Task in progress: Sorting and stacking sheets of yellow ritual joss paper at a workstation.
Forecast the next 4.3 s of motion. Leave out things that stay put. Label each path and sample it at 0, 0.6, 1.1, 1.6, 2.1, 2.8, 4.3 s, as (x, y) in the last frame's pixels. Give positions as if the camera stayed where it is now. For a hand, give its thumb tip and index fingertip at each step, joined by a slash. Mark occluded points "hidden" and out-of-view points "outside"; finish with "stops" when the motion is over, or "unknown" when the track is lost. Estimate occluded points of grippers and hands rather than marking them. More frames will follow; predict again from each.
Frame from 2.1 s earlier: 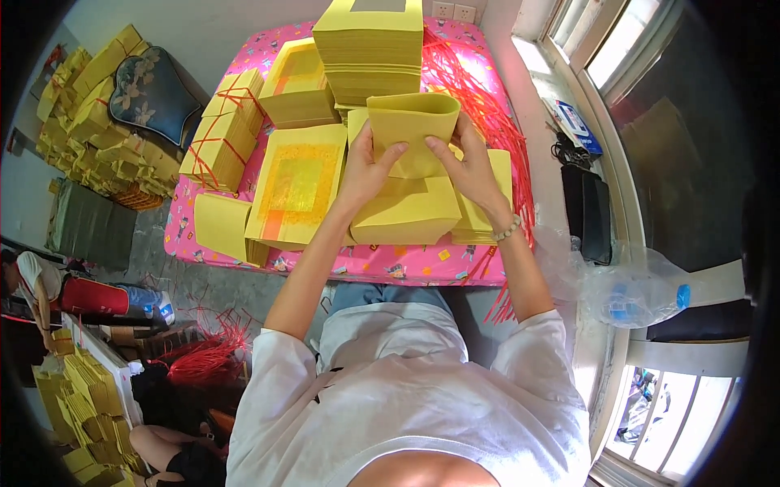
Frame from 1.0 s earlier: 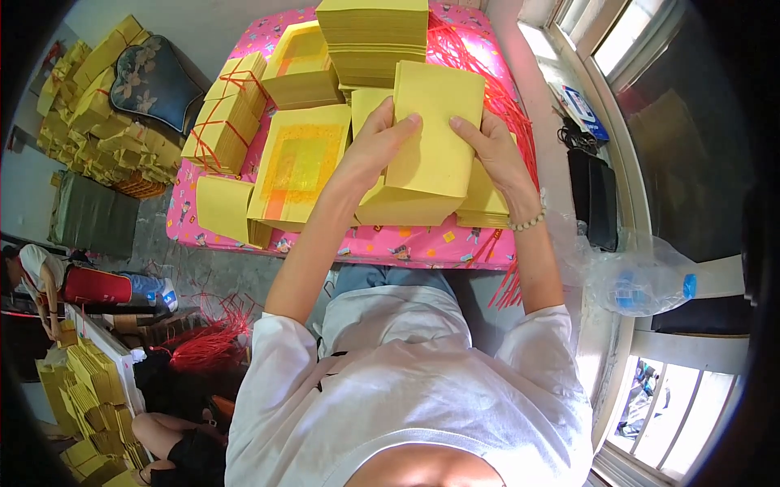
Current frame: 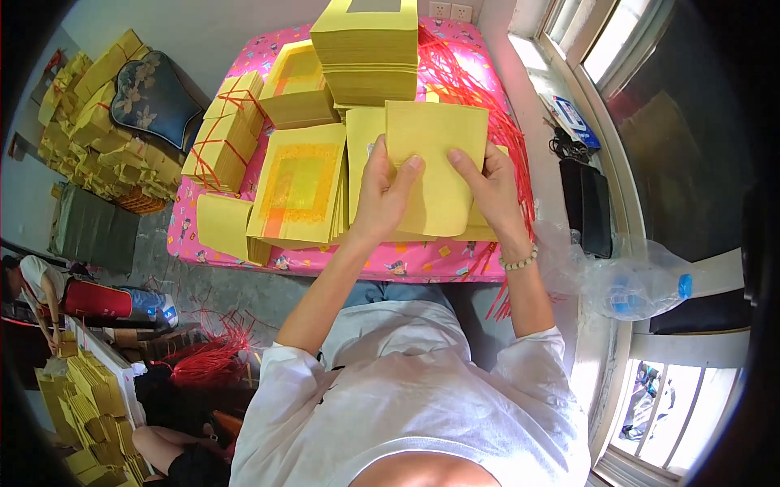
folded yellow joss paper sheet: (434, 167) (427, 182) (429, 167) (438, 159) (459, 155) (487, 174) (490, 182)
left hand: (422, 158)/(415, 128) (415, 166)/(415, 145) (417, 149)/(420, 142) (427, 140)/(428, 133) (443, 136)/(442, 127) (479, 154)/(479, 140) (469, 238)/(496, 211)
right hand: (451, 154)/(447, 138) (466, 132)/(457, 139) (450, 159)/(447, 170) (460, 169)/(456, 176) (480, 190)/(479, 199) (517, 158)/(504, 160) (495, 176)/(508, 171)

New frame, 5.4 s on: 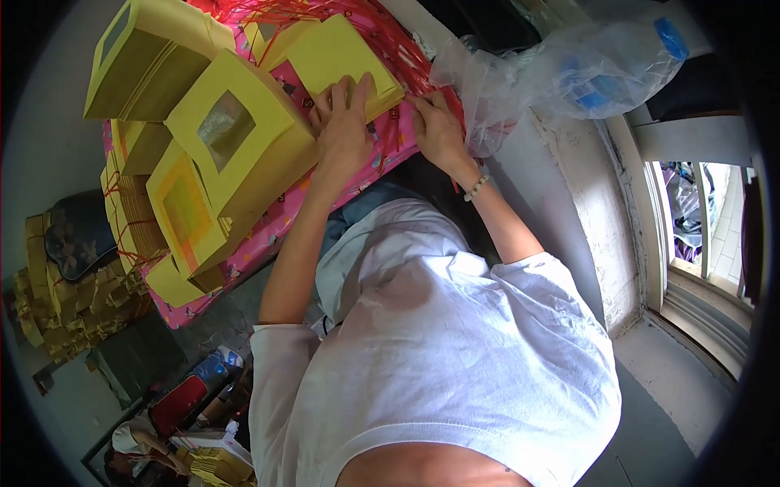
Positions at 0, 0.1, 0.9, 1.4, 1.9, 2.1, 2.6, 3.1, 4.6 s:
stack of folded yellow joss paper: (173, 284) (173, 284) (173, 284) (173, 284) (173, 284) (173, 284) (173, 284) hidden (174, 317)
right hand: (418, 116)/(410, 98) (417, 116)/(409, 97) (409, 103)/(403, 83) (415, 73)/(404, 59) (259, 121)/(251, 116) (232, 169)/(223, 162) (184, 234)/(177, 229) (183, 239)/(178, 225) (164, 334)/(165, 298)

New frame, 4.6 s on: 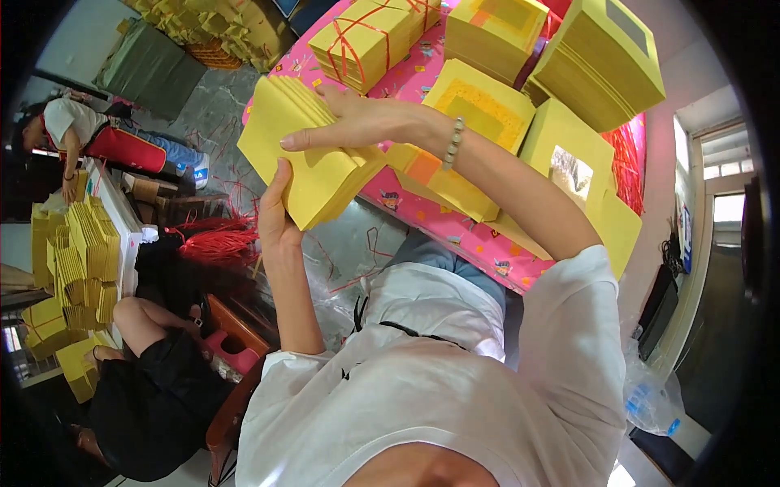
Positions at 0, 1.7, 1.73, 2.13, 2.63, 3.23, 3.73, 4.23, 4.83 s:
stack of folded yellow joss paper: (307, 149) (610, 289) (610, 289) (630, 285) (652, 238) (628, 230) (623, 230) (608, 225) (610, 226)
left hand: (282, 161)/(295, 148) (621, 284)/(665, 175) (617, 288)/(658, 179) (635, 275)/(655, 174) (665, 226)/(650, 215) (600, 293)/(614, 248) (560, 295)/(592, 275) (555, 305)/(584, 282) (648, 253)/(656, 194)
right hand: (291, 153)/(316, 119) (624, 284)/(624, 210) (623, 288)/(622, 216) (658, 289)/(661, 217) (682, 265)/(674, 233) (642, 239)/(632, 229) (637, 239)/(625, 228) (623, 238)/(623, 226) (624, 242)/(617, 227)

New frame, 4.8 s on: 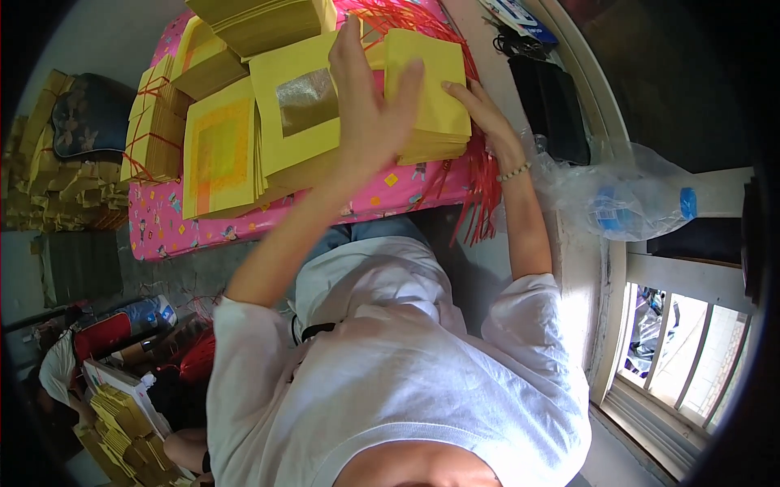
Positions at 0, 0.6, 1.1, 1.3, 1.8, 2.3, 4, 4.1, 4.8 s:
stack of folded yellow joss paper: (433, 153) (439, 151) (455, 164) (454, 162) (451, 161) (452, 160) (270, 145) (267, 144) (283, 134)
stack of folded yellow joss paper: (430, 85) (429, 89) (446, 99) (444, 97) (450, 95) (455, 94) (288, 32) (283, 33) (283, 42)
left hand: (416, 68)/(358, 19) (399, 43)/(423, 64) (390, 75)/(429, 88) (381, 107)/(410, 107) (401, 97)/(422, 100) (409, 90)/(416, 100) (222, 47)/(273, 43) (220, 49)/(270, 45) (235, 78)/(259, 67)
right hand: (445, 84)/(451, 79) (454, 88)/(439, 92) (475, 95)/(458, 98) (474, 91)/(456, 95) (481, 93)/(462, 92) (485, 92)/(467, 92) (317, 5)/(306, 29) (315, 5)/(305, 30) (330, 8)/(315, 34)

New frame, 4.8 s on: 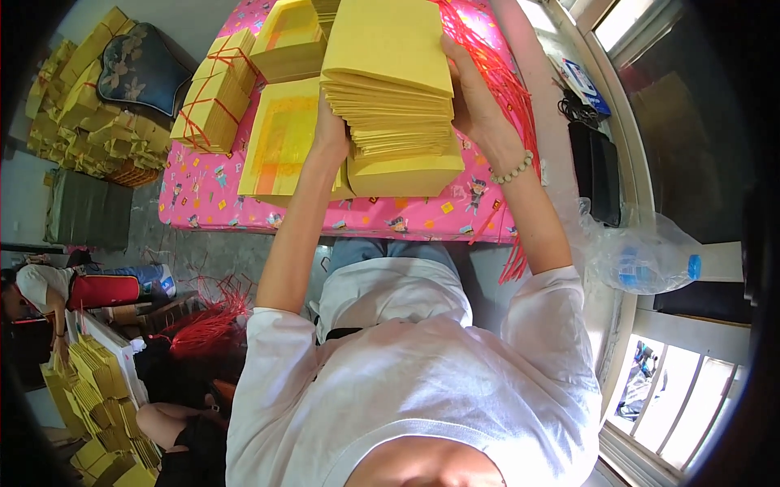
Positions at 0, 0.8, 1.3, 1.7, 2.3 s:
left hand: (332, 73)/(350, 70) (335, 87)/(349, 82) (319, 79)/(345, 76) (316, 64)/(347, 61) (333, 67)/(358, 70)
right hand: (446, 40)/(414, 57) (461, 59)/(424, 61) (453, 58)/(421, 57) (458, 60)/(423, 68) (459, 63)/(422, 72)

